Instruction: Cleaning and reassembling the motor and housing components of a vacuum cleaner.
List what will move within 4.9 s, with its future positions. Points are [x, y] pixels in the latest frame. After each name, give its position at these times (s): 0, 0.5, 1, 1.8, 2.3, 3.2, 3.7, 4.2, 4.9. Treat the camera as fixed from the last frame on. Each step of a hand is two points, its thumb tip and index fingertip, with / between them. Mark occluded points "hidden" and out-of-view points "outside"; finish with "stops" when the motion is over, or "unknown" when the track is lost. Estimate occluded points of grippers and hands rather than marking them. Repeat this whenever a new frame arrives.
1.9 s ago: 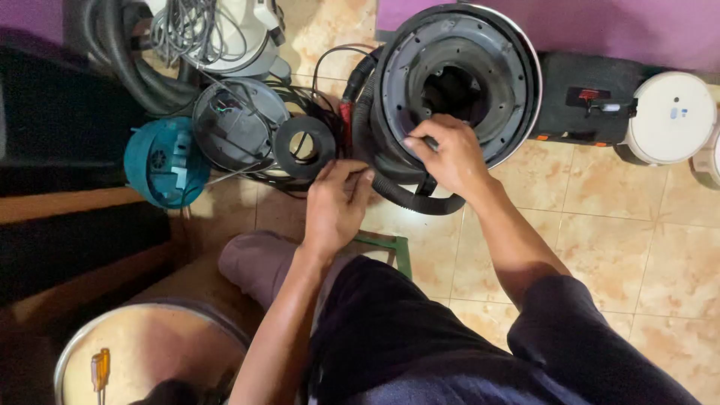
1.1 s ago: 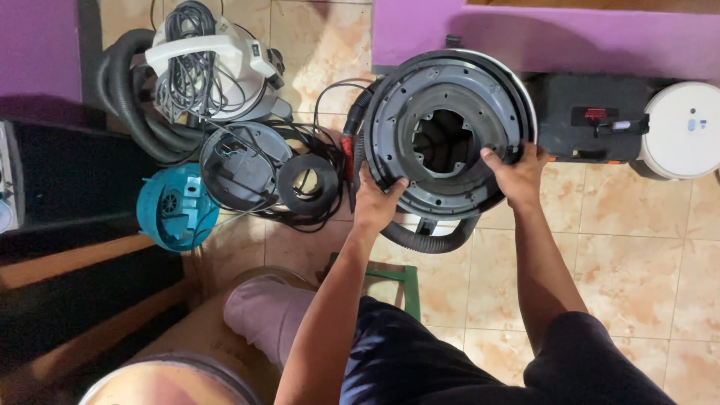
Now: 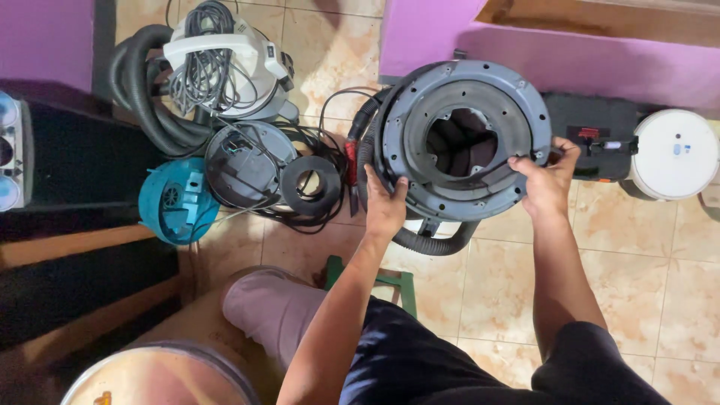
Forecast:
gray plastic ring-shaped housing: [465, 141] [433, 105] [294, 171] outside outside outside outside outside outside
dark foam gasket ring: [466, 138] [434, 106] [300, 172] outside outside hidden hidden [9, 174] hidden
left hand: [404, 180]/[364, 166] [365, 156]/[348, 136] [252, 250]/[231, 239] outside outside outside outside outside outside
right hand: [515, 159]/[552, 140] [499, 124]/[535, 93] [368, 155]/[386, 111] outside outside unknown

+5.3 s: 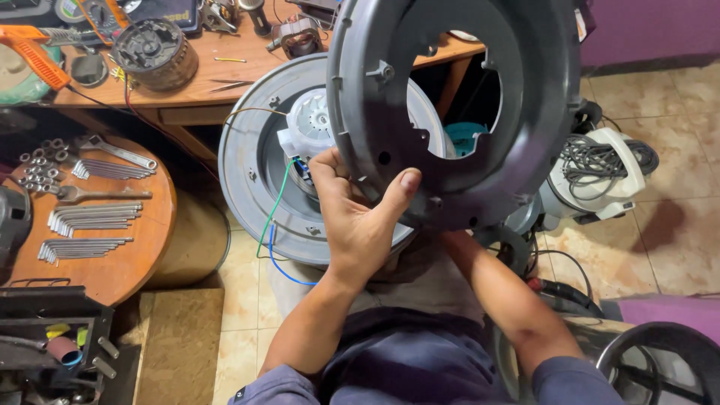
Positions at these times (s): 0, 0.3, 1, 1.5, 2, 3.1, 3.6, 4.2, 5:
gray plastic ring-shaped housing: [453, 96] [465, 108] [415, 124] [488, 54] [476, 66] [374, 140] [395, 112] [384, 117] [211, 157]
left hand: [410, 174]/[361, 148] [371, 177]/[346, 156] [315, 191]/[297, 167] [389, 198]/[341, 157] [393, 197]/[342, 161] [226, 222]/[232, 185] [201, 207]/[219, 209] [200, 207]/[223, 189] [106, 233]/[128, 220]
right hand: [437, 176]/[442, 155] [444, 170]/[450, 151] [597, 92]/[599, 79] [427, 138]/[401, 100] [510, 162]/[493, 139] [472, 140]/[456, 108] [496, 107]/[481, 79] [460, 102]/[442, 85] [462, 123]/[451, 115]

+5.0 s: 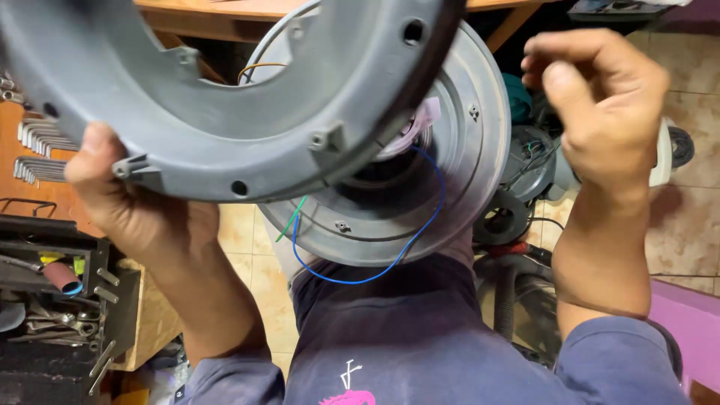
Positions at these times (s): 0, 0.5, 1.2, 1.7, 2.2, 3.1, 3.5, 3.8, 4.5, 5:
gray plastic ring-shaped housing: [231, 62] [158, 16] [161, 21] [140, 9] [200, 8] [161, 31] [140, 26] [141, 29] [115, 40] [139, 27]
vacuum motor on round gray base: [388, 152] [379, 130] [402, 137] [404, 115] [382, 94] stops
left hand: [97, 141]/[125, 127] [72, 135]/[102, 115] [81, 155]/[103, 136] [74, 161]/[92, 129] [148, 139]/[162, 111] [116, 162]/[132, 136] [97, 164]/[110, 137] [98, 169]/[112, 144] [82, 174]/[96, 144] [94, 160]/[113, 139]
right hand: [557, 69]/[542, 57] [486, 89]/[476, 53] [382, 24]/[360, 18] outside outside unknown

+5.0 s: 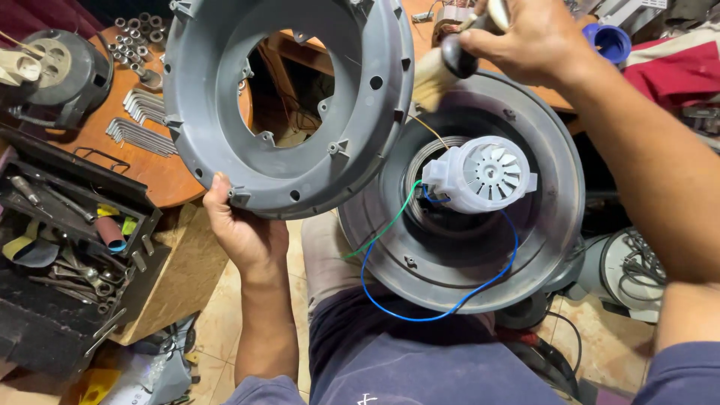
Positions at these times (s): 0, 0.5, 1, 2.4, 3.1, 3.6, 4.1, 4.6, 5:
gray plastic ring-shaped housing: [288, 90] [341, 81] [343, 84] [287, 62] [347, 73] [345, 82] stops
round dusting brush with pale bristles: [456, 58] [579, 179] [530, 124] [638, 169] [602, 186] [618, 214] [583, 128] [588, 147] [599, 203]
left hand: [213, 176]/[233, 164] [255, 154]/[276, 139] [263, 159]/[288, 140] [219, 154]/[240, 127] [272, 162]/[296, 136] [271, 165]/[291, 152] [272, 168]/[296, 154] stops
right hand: [462, 41]/[478, 26] [584, 162]/[586, 121] [554, 142]/[561, 109] [644, 192]/[654, 158] [595, 209]/[606, 185] [618, 222]/[621, 192] [605, 147]/[612, 129] [599, 157]/[622, 124] [605, 180]/[617, 153]

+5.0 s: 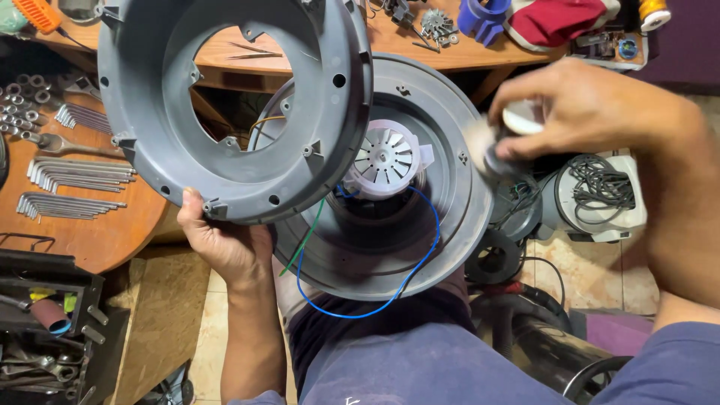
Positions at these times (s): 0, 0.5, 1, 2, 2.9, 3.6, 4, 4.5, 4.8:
gray plastic ring-shaped housing: [235, 88] [242, 88] [239, 82] [236, 84] [234, 101] [104, 164] [117, 168] [125, 165] [133, 165]
round dusting brush with pale bristles: [503, 142] [485, 97] [493, 153] [494, 179] [475, 237] [280, 188] [280, 206] [276, 201] [284, 195]
left hand: [182, 193]/[205, 171] [188, 191]/[210, 165] [185, 187]/[205, 164] [184, 186]/[205, 161] [174, 194]/[195, 173] [90, 266]/[85, 253] [106, 263]/[95, 253] [111, 260]/[112, 241] [115, 258]/[110, 238]
right hand: [500, 119]/[505, 91] [480, 146]/[487, 114] [476, 180]/[481, 151] [498, 172]/[497, 151] [486, 234]/[480, 204] [306, 207]/[288, 185] [296, 210]/[281, 187] [278, 164]/[259, 145] [285, 163]/[265, 142]

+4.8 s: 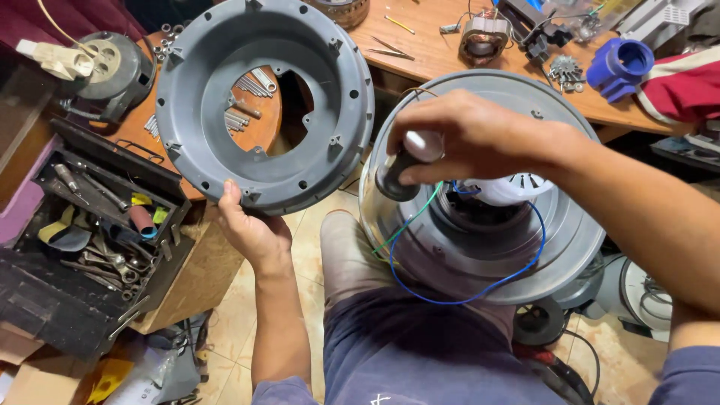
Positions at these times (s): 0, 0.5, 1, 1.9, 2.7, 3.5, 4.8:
gray plastic ring-shaped housing: [264, 108] [259, 104] [266, 99] [292, 107] [333, 58] [341, 59] [340, 54]
round dusting brush with pale bristles: [402, 174] [400, 128] [427, 82] [469, 88] [480, 83] [490, 82] [587, 141]
left hand: [226, 184]/[223, 166] [222, 183]/[226, 166] [224, 181]/[222, 165] [241, 180]/[248, 164] [258, 133]/[268, 117] [257, 135]/[263, 115] [271, 142]/[248, 108]
right hand: [413, 145]/[405, 121] [415, 117]/[417, 92] [430, 80]/[427, 62] [484, 82]/[496, 51] [495, 73]/[509, 44] [507, 92]/[507, 59] [583, 138]/[578, 109]

